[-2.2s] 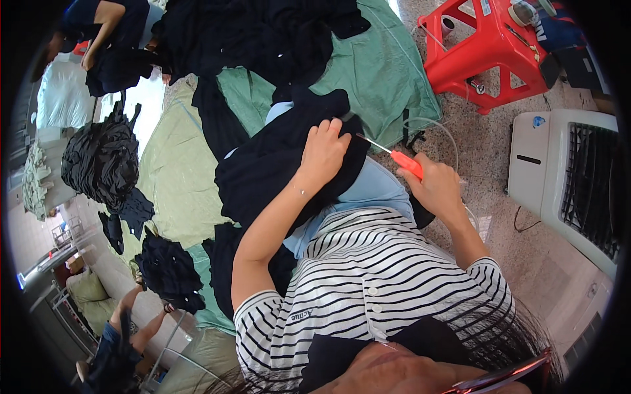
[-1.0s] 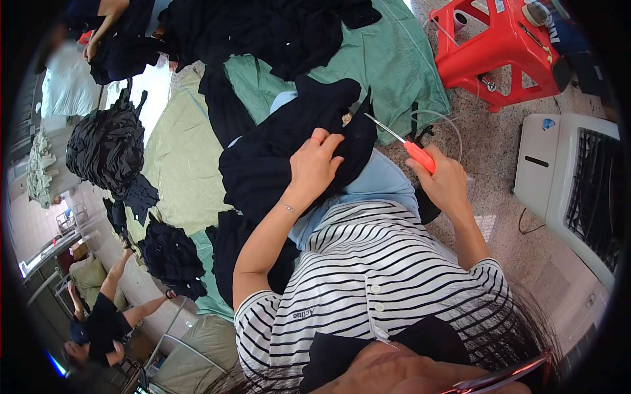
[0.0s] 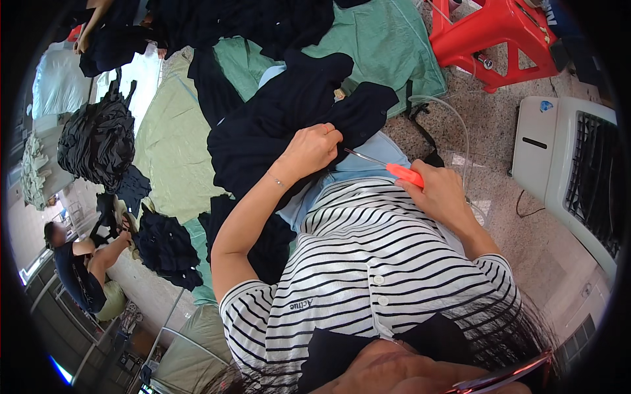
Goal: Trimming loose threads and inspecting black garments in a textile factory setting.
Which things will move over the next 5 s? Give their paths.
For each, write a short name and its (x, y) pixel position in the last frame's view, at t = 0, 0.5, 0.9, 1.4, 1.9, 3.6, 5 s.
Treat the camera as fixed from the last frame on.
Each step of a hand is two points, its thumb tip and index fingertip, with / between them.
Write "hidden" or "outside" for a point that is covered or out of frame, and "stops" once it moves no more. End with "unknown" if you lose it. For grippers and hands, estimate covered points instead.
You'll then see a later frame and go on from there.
orange-handled air blow gun: (403, 174) (431, 159) (428, 157) (418, 162) (453, 116) (408, 91) (356, 29)
black collared shirt: (271, 128) (277, 123) (282, 114) (280, 118) (277, 128) (290, 132) (317, 134)
left hand: (332, 146)/(336, 141) (355, 139)/(360, 133) (357, 135)/(363, 129) (352, 133)/(357, 124) (364, 128)/(356, 96) (372, 158)/(372, 153) (269, 169)/(262, 161)
right hand: (400, 183)/(415, 176) (423, 169)/(439, 166) (424, 167)/(439, 163) (413, 171)/(432, 168) (441, 119)/(452, 121) (398, 96)/(412, 96) (346, 48)/(350, 31)

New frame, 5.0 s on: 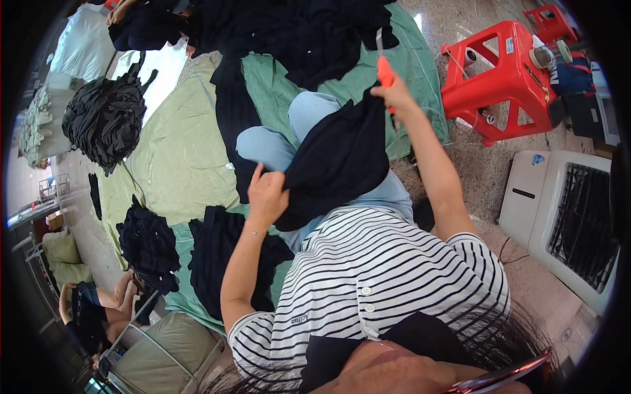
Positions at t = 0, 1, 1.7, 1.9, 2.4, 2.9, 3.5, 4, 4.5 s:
orange-handled air blow gun: (385, 74) (415, 146) (392, 168) (404, 157) (387, 147) (377, 130) (401, 184) (410, 179) (410, 179)
black collared shirt: (333, 163) (293, 146) (291, 144) (308, 161) (312, 156) (314, 160) (314, 162) (318, 162) (322, 160)
left hand: (282, 186)/(278, 176) (345, 139)/(347, 134) (338, 139)/(337, 133) (343, 131)/(341, 122) (330, 113)/(329, 109) (332, 114)/(330, 112) (363, 142)/(352, 137) (363, 141)/(348, 138) (364, 135)/(365, 133)
right hand: (374, 89)/(380, 74) (408, 155)/(419, 134) (389, 170)/(404, 169) (397, 159)/(411, 159) (386, 149)/(402, 150) (378, 133)/(391, 136) (406, 187)/(421, 184) (412, 181)/(427, 182) (414, 183)/(427, 184)

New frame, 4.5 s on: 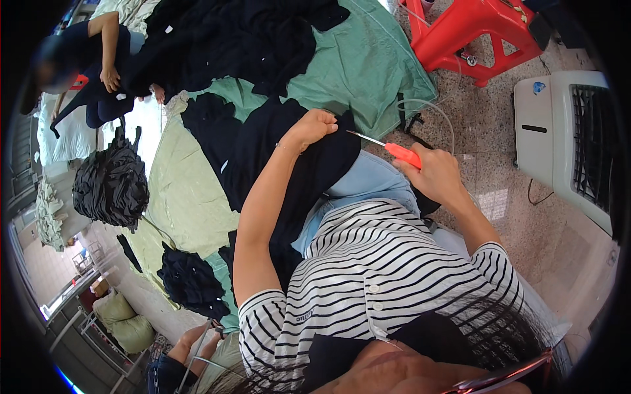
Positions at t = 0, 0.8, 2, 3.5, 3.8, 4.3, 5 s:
orange-handled air blow gun: (401, 154) (406, 154) (383, 199) hidden hidden hidden hidden
black collared shirt: (306, 165) (281, 165) (291, 201) (290, 225) (285, 220) (297, 212) (293, 217)
left hand: (338, 125)/(340, 122) (285, 196)/(284, 192) (309, 198)/(281, 185) (309, 201)/(307, 198) (322, 202)/(322, 204) (334, 201)/(333, 202) (332, 209)/(333, 201)
right hand: (397, 164)/(414, 159) (409, 162)/(409, 148) (263, 106)/(244, 112) (320, 199)/(312, 198) (330, 204)/(323, 203) (342, 197)/(334, 195) (338, 198)/(333, 197)

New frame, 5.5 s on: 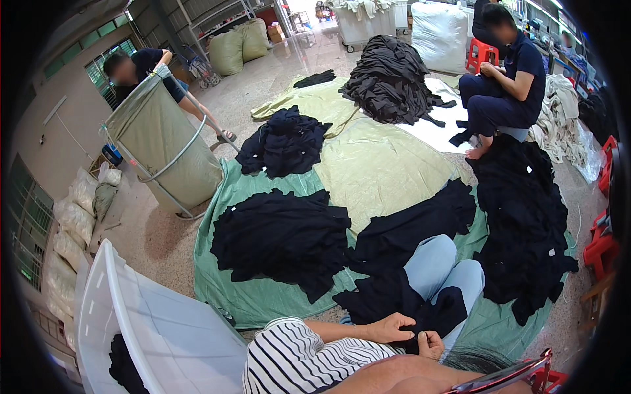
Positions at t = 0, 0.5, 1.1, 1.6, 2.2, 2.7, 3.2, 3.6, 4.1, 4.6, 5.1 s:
left hand: (411, 335)/(403, 332) (430, 322)/(421, 326) (447, 301)/(446, 297) (426, 319)/(421, 323) (416, 330)/(412, 328) (409, 338)/(411, 331) (417, 343)/(420, 341) (414, 333)/(412, 337) (414, 332)/(413, 334) (406, 322)/(409, 322) (428, 319)/(417, 323)
right hand: (420, 333)/(420, 335) (406, 336)/(413, 334) (424, 332)/(431, 330) (423, 333)/(428, 328) (416, 338)/(420, 333) (415, 339)/(419, 337) (413, 336)/(413, 336) (422, 331)/(426, 336) (414, 338)/(419, 336) (409, 346)/(412, 346) (399, 337)/(404, 335)

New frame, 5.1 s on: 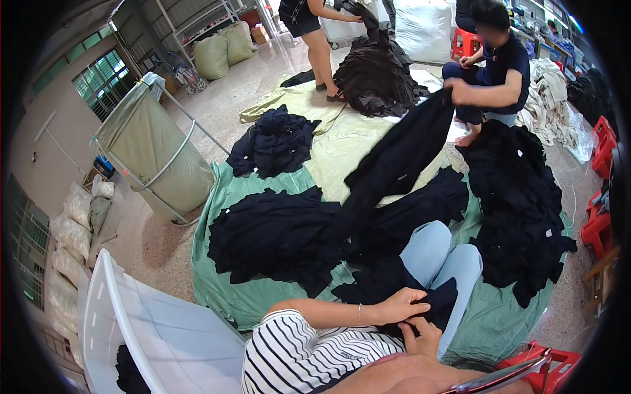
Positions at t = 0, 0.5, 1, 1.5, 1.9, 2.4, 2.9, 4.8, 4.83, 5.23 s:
black collared shirt: (394, 289) (398, 302) (385, 305) (391, 302) (388, 301) (384, 300) (428, 347) (396, 219) stops
left hand: (428, 306)/(418, 310) (432, 292)/(429, 298) (425, 297)/(424, 301) (415, 320)/(412, 318) (404, 326)/(407, 321) (406, 326)/(405, 325) (393, 349)/(433, 308) (322, 243)/(337, 221) (320, 243)/(335, 221) (316, 232)/(313, 223)
right hand: (401, 326)/(406, 324) (418, 328)/(424, 324) (420, 323)/(425, 319) (413, 328)/(421, 323) (411, 332)/(419, 325) (413, 321)/(413, 326) (451, 357)/(461, 348) (455, 335)/(460, 327) (454, 334)/(458, 326) (451, 331)/(455, 325)

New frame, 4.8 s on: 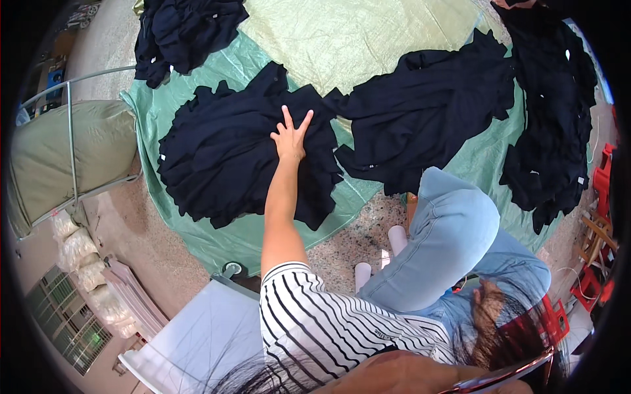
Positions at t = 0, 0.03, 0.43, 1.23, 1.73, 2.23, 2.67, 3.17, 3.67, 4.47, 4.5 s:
bunch of black shirts: (246, 153) (246, 153) (231, 171) (211, 179) (227, 165) (197, 193) (154, 283) outside (492, 306) hidden outside
left hand: (297, 149)/(310, 111) (294, 149)/(307, 112) (285, 143)/(276, 131) (269, 139)/(272, 120) (271, 145)/(261, 117) (162, 220)/(161, 210) (113, 327)/(101, 300) (476, 379)/(521, 353) (464, 302)/(471, 300) outside/(479, 392) outside/(480, 373)
right hand: (477, 291)/(483, 282) (477, 290)/(482, 281) (475, 289)/(480, 281) (477, 287)/(481, 281) (476, 288)/(480, 284) (473, 280)/(476, 275) (476, 281)/(481, 275) (507, 308)/(514, 305) (504, 287)/(511, 280) unknown

